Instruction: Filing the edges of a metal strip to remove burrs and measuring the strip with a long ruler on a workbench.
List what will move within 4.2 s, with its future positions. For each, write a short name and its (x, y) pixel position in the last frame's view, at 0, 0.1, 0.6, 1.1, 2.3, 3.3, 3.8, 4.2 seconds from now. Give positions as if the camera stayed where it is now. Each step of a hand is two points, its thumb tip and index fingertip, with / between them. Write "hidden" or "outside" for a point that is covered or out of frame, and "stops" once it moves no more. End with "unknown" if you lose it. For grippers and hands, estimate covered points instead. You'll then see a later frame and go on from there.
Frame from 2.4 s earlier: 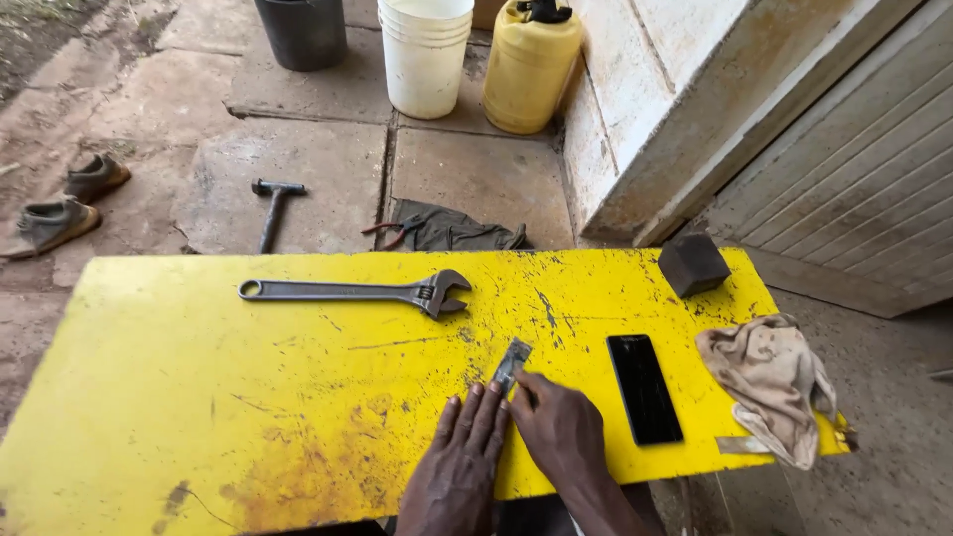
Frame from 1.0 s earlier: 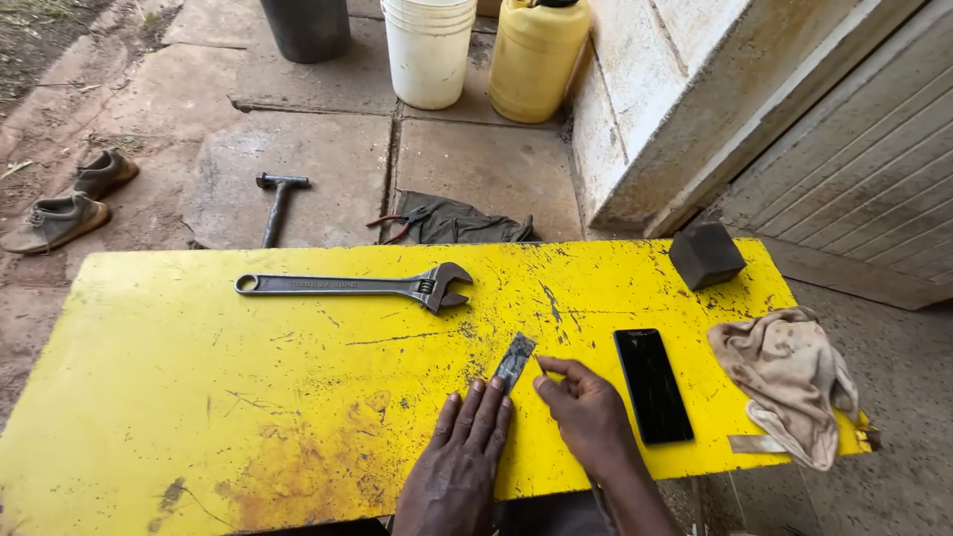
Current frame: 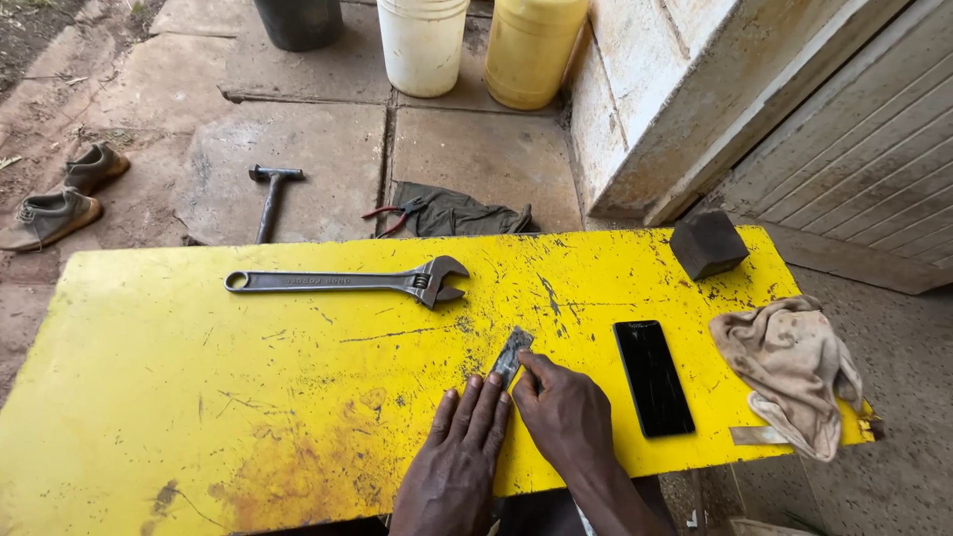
thin hacksaw blade: hidden hidden hidden hidden (577, 505) (571, 502) (579, 493) (585, 487)
right hand: (522, 381)/(522, 356) (521, 385)/(519, 360) (515, 382)/(517, 356) (512, 385)/(513, 359) (517, 377)/(516, 351) (507, 383)/(507, 358) stops

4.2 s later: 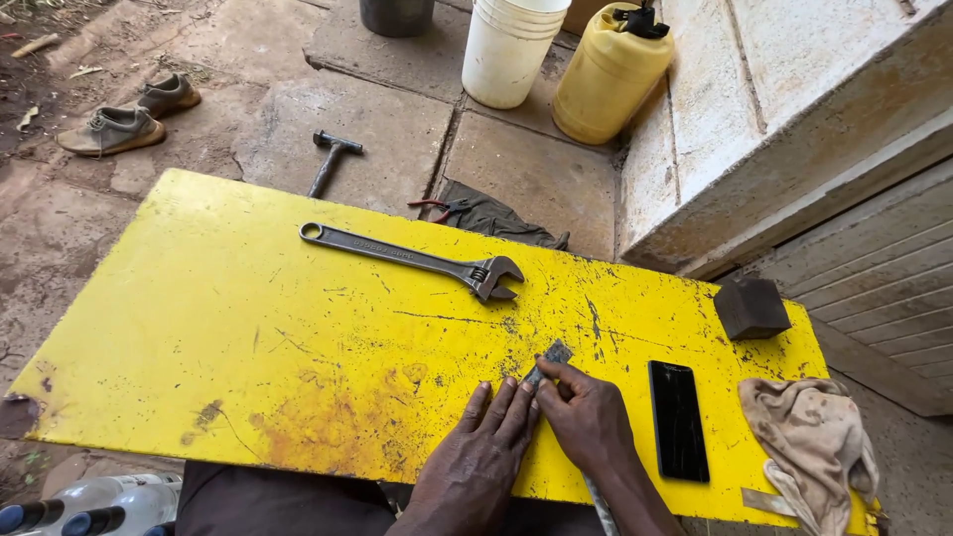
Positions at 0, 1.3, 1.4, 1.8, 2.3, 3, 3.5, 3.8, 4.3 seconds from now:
thin hacksaw blade: (600, 506) (593, 521) (596, 513) (586, 524) (565, 451) (562, 423) stops
left hand: (521, 464)/(542, 403) (521, 464)/(546, 406) (519, 465)/(546, 406) (517, 465)/(544, 405) (506, 473)/(543, 406) (549, 500)/(547, 404) (538, 487)/(546, 404) (525, 476)/(545, 406) (488, 467)/(548, 406)
right hand: (540, 392)/(537, 366) (548, 390)/(550, 365) (555, 387)/(556, 362) (541, 388)/(542, 365) (563, 341)/(569, 322) (651, 413)/(728, 394) (650, 401)/(725, 376) (681, 395)/(748, 379) (700, 432)/(738, 389)

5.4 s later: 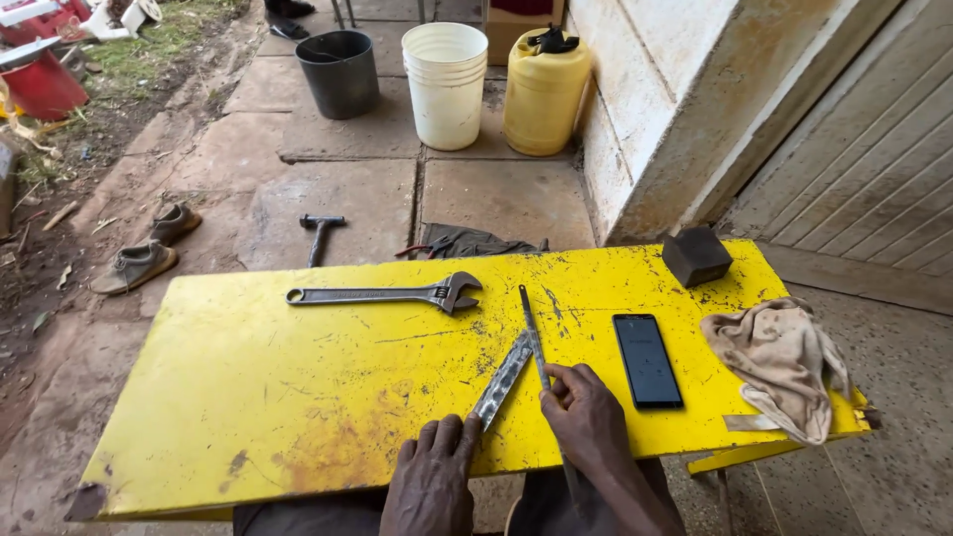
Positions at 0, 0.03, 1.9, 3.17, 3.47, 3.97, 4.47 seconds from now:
long flat metal strip: (502, 383) (502, 384) hidden (463, 399) (424, 399) (442, 393) (295, 420)
thin hacksaw blade: (543, 380) (544, 381) (564, 367) (564, 367) (564, 367) (564, 367) (566, 387)
right hand: (543, 394)/(544, 370) (545, 393)/(545, 370) (714, 365)/(712, 356) (723, 370)/(715, 359) (731, 365)/(726, 355) (720, 365)/(717, 355) (544, 319)/(567, 302)

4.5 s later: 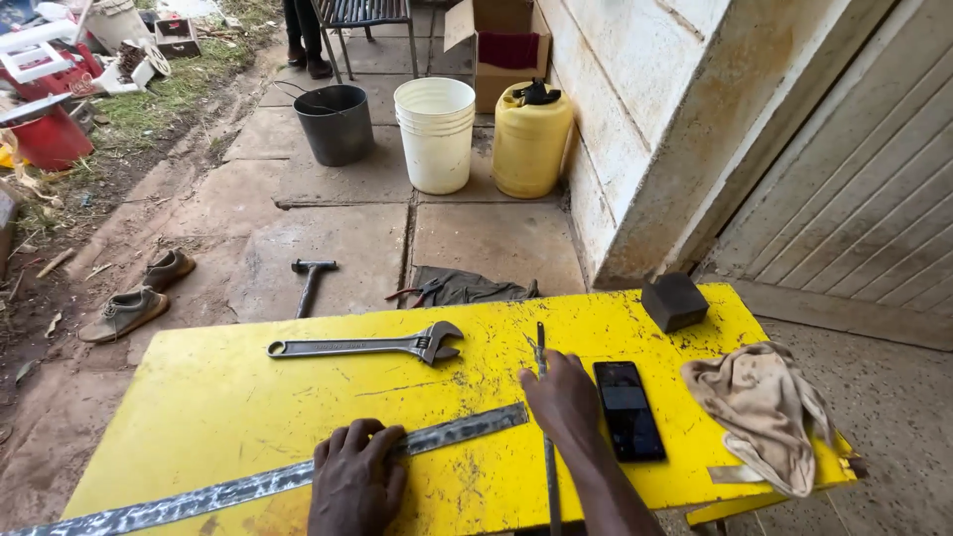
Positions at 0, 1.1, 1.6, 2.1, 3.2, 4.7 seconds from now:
long flat metal strip: (268, 482) hidden hidden hidden (239, 485) (201, 497)
thin hacksaw blade: (548, 439) (500, 343) (508, 328) (504, 421) (619, 351) (583, 365)
right hand: (522, 370)/(545, 352) (512, 372)/(517, 354) (514, 364)/(512, 348) (546, 379)/(542, 346) (499, 411)/(496, 404) (469, 406)/(469, 409)

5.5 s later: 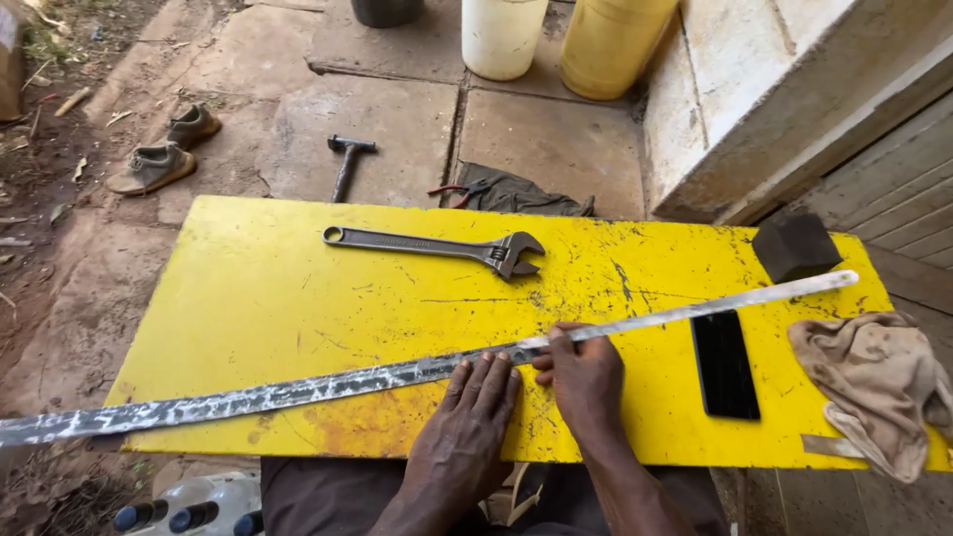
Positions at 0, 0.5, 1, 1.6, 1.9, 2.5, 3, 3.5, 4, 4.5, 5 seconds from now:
long flat metal strip: (268, 398) (267, 398) (262, 400) (331, 387) (340, 382) (322, 378) (303, 329) (315, 314) (327, 308) stops
thin hacksaw blade: (688, 311) (698, 312) (698, 312) (612, 453) (644, 466) hidden hidden hidden hidden hidden hidden
left hand: (512, 444)/(518, 369) (508, 440)/(518, 370) (513, 443)/(518, 370) (531, 471)/(523, 369) (510, 400)/(478, 342) (461, 401)/(487, 384) (390, 369)/(423, 349) (433, 368)/(355, 316) (470, 410)/(392, 360) (462, 441)/(442, 386) (458, 440)/(453, 398)
right hand: (552, 328)/(547, 330) (557, 325)/(552, 328) (558, 325)/(553, 327) (583, 400)/(572, 362) (647, 396)/(588, 368) (584, 411)/(563, 381) (533, 413)/(518, 388) (504, 428)/(491, 404) (499, 438)/(490, 414) (502, 440)/(488, 412) (503, 432)/(487, 398)

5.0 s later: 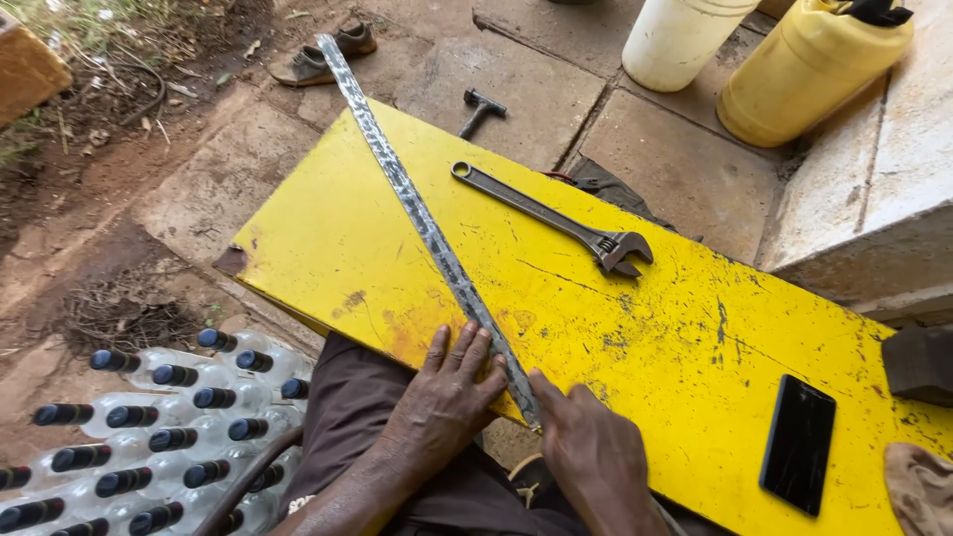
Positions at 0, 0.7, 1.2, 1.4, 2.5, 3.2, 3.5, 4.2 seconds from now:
long flat metal strip: (426, 228) (421, 221) (418, 219) (427, 223) (422, 218) (432, 229) (438, 254) (423, 226)
thin hacksaw blade: hidden hidden hidden hidden hidden (542, 290) (556, 367) (556, 367)
beige rag: (920, 491) (920, 491) (920, 491) (920, 491) (920, 491) (920, 491) outside outside
left hand: (493, 398)/(504, 358) (503, 403)/(508, 366) (497, 402)/(511, 361) (499, 402)/(511, 361) (503, 403)/(510, 365) (496, 417)/(497, 361) (496, 415)/(491, 357) (486, 402)/(492, 359)
right hand: (540, 408)/(535, 372) (527, 406)/(522, 369) (537, 407)/(529, 374) (542, 417)/(533, 381) (532, 419)/(523, 377) (572, 338)/(581, 292) outside (825, 475)/(846, 471)

